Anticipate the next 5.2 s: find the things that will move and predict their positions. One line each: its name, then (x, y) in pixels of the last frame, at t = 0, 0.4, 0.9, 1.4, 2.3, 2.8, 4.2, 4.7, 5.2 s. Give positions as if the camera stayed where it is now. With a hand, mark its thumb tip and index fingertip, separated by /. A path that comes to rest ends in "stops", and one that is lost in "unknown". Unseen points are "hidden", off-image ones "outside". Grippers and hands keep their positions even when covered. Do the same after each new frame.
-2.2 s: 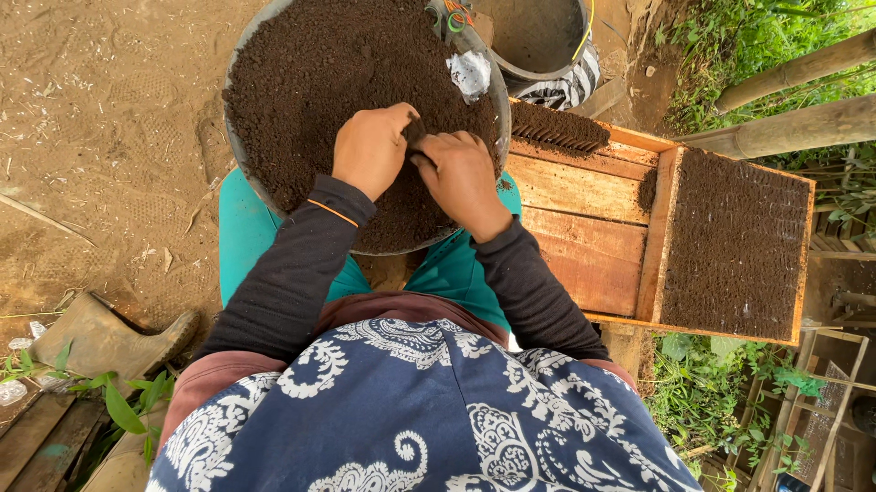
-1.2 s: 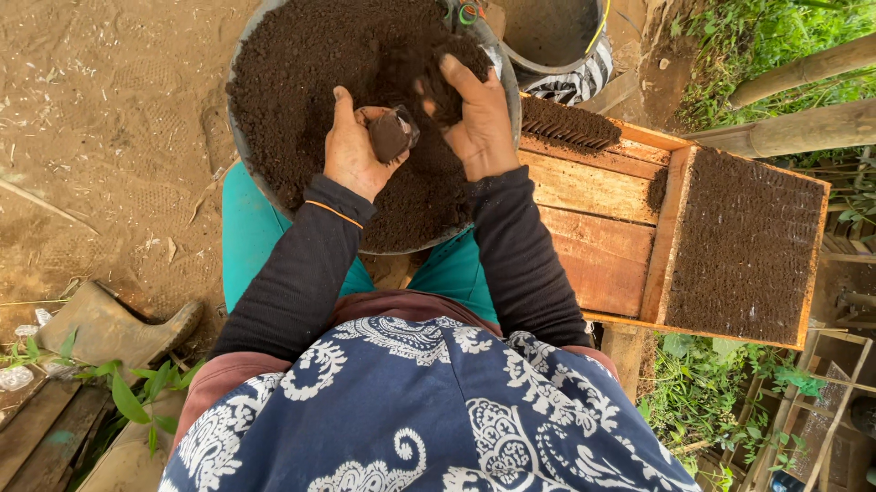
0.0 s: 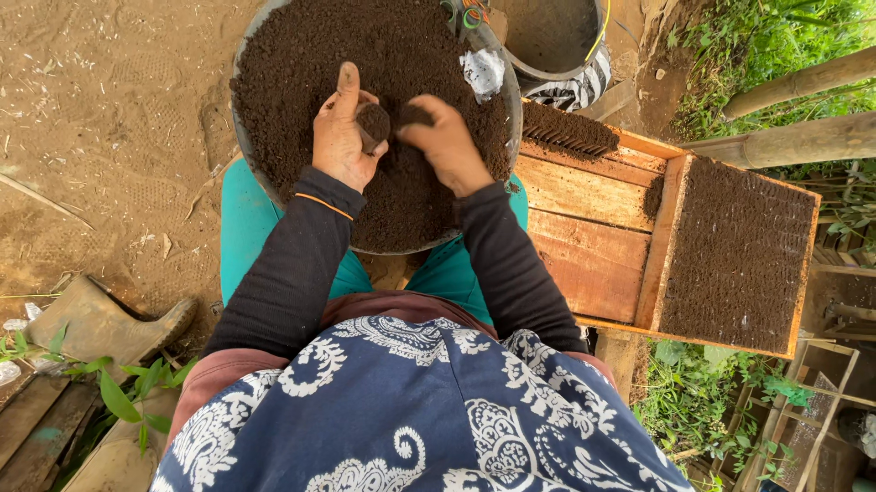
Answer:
small clear plastic seedling bag: (372, 126) (404, 120) (569, 121) (624, 155) hidden hidden hidden hidden hidden
small clear plastic seedling bag: hidden hidden hidden hidden (484, 81) (462, 153) (371, 105) (391, 122) (413, 135)
left hand: (347, 65)/(364, 103) (338, 75)/(393, 75) (390, 81)/(397, 88) (353, 70)/(340, 91) (319, 93)/(327, 108) (449, 153)/(446, 136) (362, 91)/(362, 81) (383, 117)/(387, 104) (399, 149)/(384, 142)
right hand: (400, 134)/(401, 114) (427, 82)/(443, 65) (564, 123)/(581, 127) (623, 161)/(638, 164) (475, 110)/(486, 108) (470, 147)/(468, 140) (375, 163)/(376, 114) (457, 72)/(440, 58) (447, 100)/(446, 73)

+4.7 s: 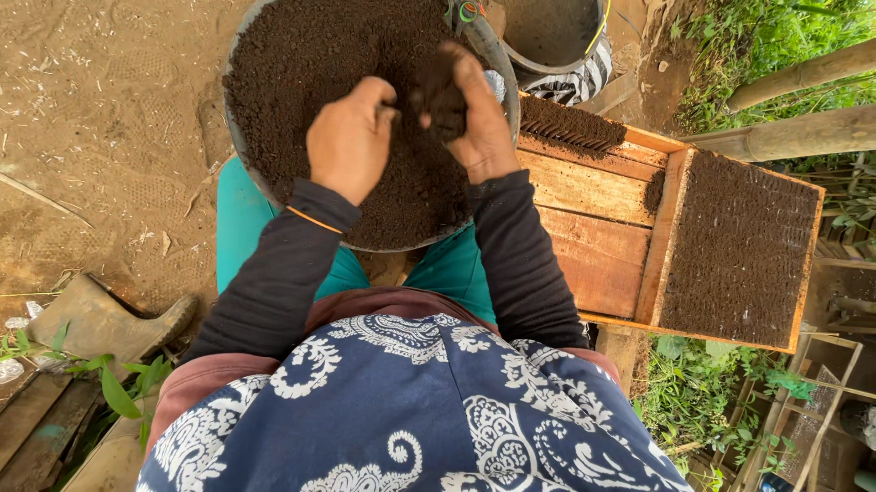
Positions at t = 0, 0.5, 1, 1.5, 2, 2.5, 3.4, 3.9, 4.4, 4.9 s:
small clear plastic seedling bag: (394, 116) (416, 129) (424, 139) (372, 124) (394, 128) (385, 132) (395, 120) (523, 107) (640, 148) (621, 135)
left hand: (386, 110)/(390, 98) (402, 143)/(387, 136) (416, 131)/(417, 121) (357, 61)/(377, 96) (334, 82)/(378, 109) (341, 81)/(373, 87) (338, 69)/(383, 98) (417, 57)/(429, 83) (397, 70)/(399, 85) (402, 60)/(398, 81)
right hand: (461, 65)/(443, 51) (451, 93)/(449, 66) (430, 155)/(424, 150) (403, 88)/(413, 63) (440, 48)/(452, 39) (427, 106)/(415, 95) (432, 69)/(437, 46) (521, 114)/(541, 114) (640, 152)/(653, 157) (636, 135)/(636, 122)

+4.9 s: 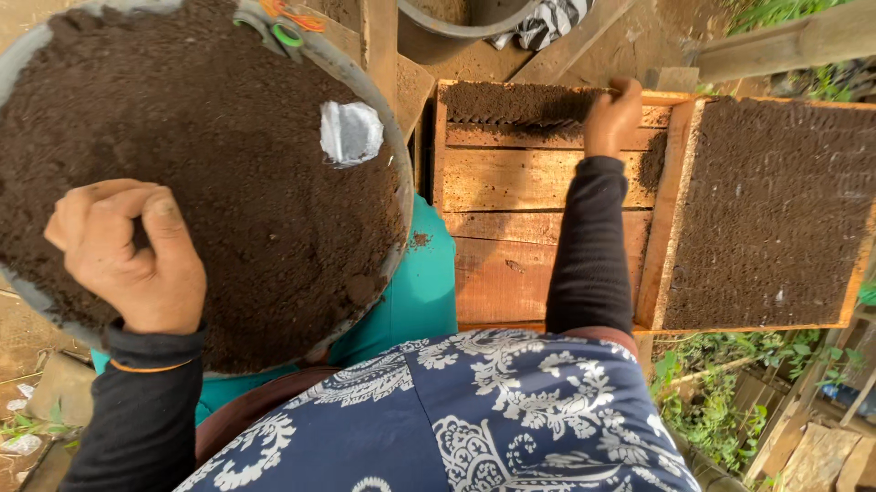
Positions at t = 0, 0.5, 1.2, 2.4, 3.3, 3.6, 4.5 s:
small clear plastic seedling bag: hidden (357, 126) (284, 250) (90, 283) (253, 224) (251, 220) (176, 245)
left hand: (154, 191)/(171, 209) (86, 275)/(99, 292) (263, 253)/(274, 251) (64, 274)/(36, 266) (261, 231)/(226, 255) (250, 233)/(226, 247) (99, 196)/(163, 213)
right hand: (611, 102)/(609, 84) (373, 157)/(374, 152) (301, 244)/(284, 240) (223, 234)/(234, 195) (216, 199)/(229, 196) (215, 246)/(200, 220) (210, 188)/(215, 128)

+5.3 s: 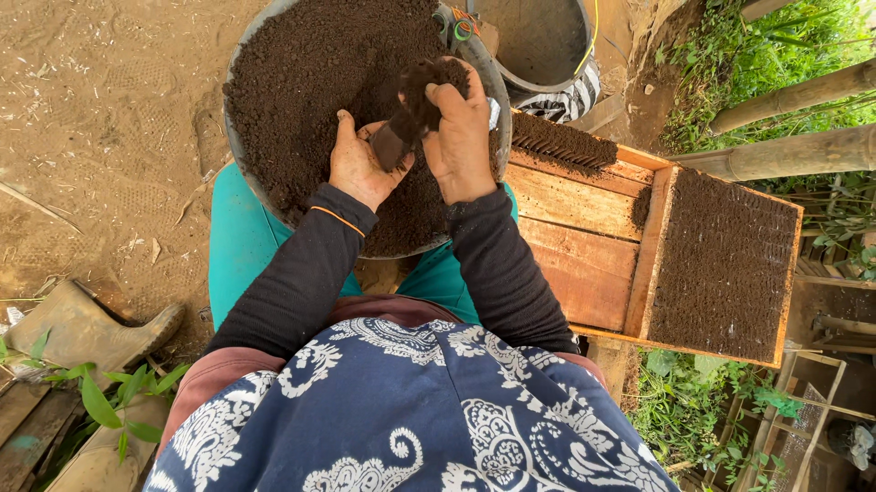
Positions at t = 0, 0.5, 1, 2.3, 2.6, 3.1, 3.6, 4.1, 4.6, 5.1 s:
small clear plastic seedling bag: (393, 142) (383, 139) (370, 139) (636, 168) (607, 169) hidden hidden hidden hidden hidden
small clear plastic seedling bag: hidden hidden hidden hidden hidden hidden (410, 127) (384, 152) (379, 146) (341, 123)
left hand: (338, 115)/(379, 124) (357, 103)/(376, 123) (345, 85)/(359, 122) (320, 91)/(319, 105) (336, 81)/(328, 94) (349, 81)/(348, 98) (390, 154)/(382, 134) (385, 145)/(393, 164) (365, 133)/(373, 126) (316, 100)/(334, 103)
right hand: (429, 85)/(441, 68) (419, 139)/(394, 117) (409, 126)/(417, 109) (635, 175)/(647, 177) (617, 172)/(617, 173) (501, 121)/(509, 134) (424, 115)/(428, 122) (396, 159)/(393, 156) (372, 162)/(374, 152) (378, 144)/(380, 122)

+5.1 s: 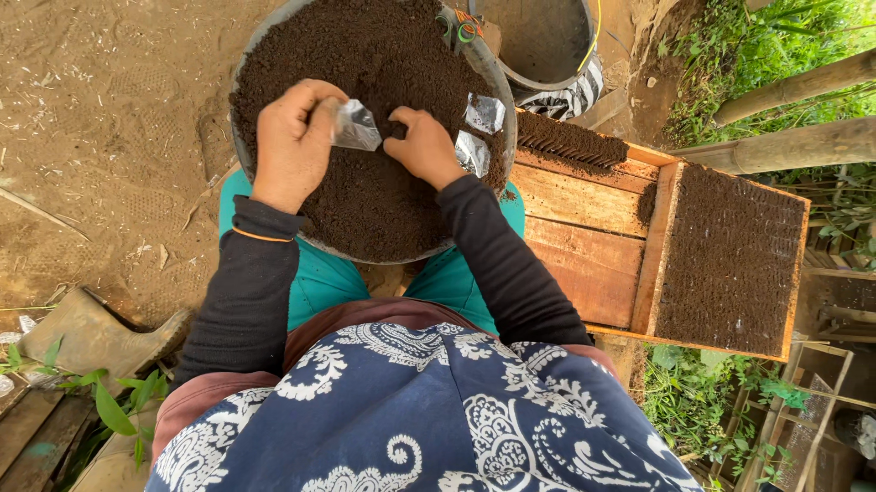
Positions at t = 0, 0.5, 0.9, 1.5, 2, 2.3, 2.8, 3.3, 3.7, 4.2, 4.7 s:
small clear plastic seedling bag: (355, 126) (410, 140) (407, 140) (390, 140) (374, 128) (387, 134) (386, 136) (375, 137) (393, 134) (517, 122) (648, 164)
left hand: (329, 104)/(347, 107) (399, 153)/(383, 156) (395, 145)/(399, 158) (367, 94)/(397, 118) (347, 71)/(366, 109) (339, 89)/(372, 118) (349, 93)/(378, 114) (346, 78)/(371, 107) (332, 98)/(377, 116) (398, 85)/(411, 110) (326, 98)/(320, 105)
right hand: (387, 144)/(388, 123) (441, 70)/(442, 60) (436, 111)/(439, 87) (406, 156)/(400, 134) (387, 144)/(381, 130) (431, 69)/(450, 52) (411, 151)/(389, 131) (394, 170)/(388, 151) (417, 92)/(431, 75) (514, 130)/(535, 131) (647, 167)/(664, 174)

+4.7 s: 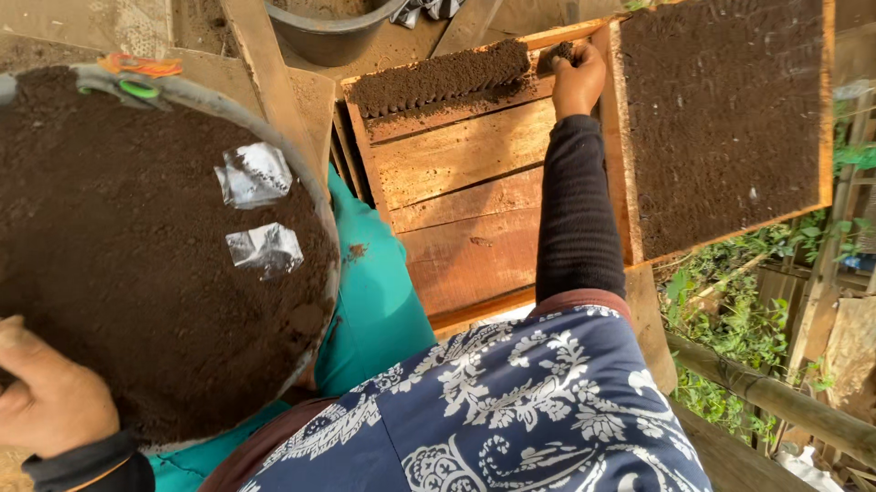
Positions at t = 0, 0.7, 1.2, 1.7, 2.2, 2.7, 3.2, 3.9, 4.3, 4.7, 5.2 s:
small clear plastic seedling bag: (266, 249) (266, 249) (147, 285) (127, 369) (143, 383) outside (35, 420) (146, 336) (100, 381) (7, 410) (108, 336)
left hand: outside/(27, 322) outside (23, 400)/(50, 390) (144, 328)/(161, 340) (171, 340)/(172, 310) outside (136, 336)/(133, 339) (169, 314)/(161, 338) (79, 312)/(82, 276) outside/(26, 327) (24, 309)/(103, 299)
right hand: (559, 60)/(580, 66) (405, 105)/(389, 109) (181, 266)/(175, 256) (157, 336)/(145, 323) (182, 352)/(166, 355) (211, 266)/(165, 234) (70, 283)/(104, 221) (150, 348)/(115, 337) (149, 376)/(141, 365) (136, 292)/(129, 240) (11, 292)/(18, 264)

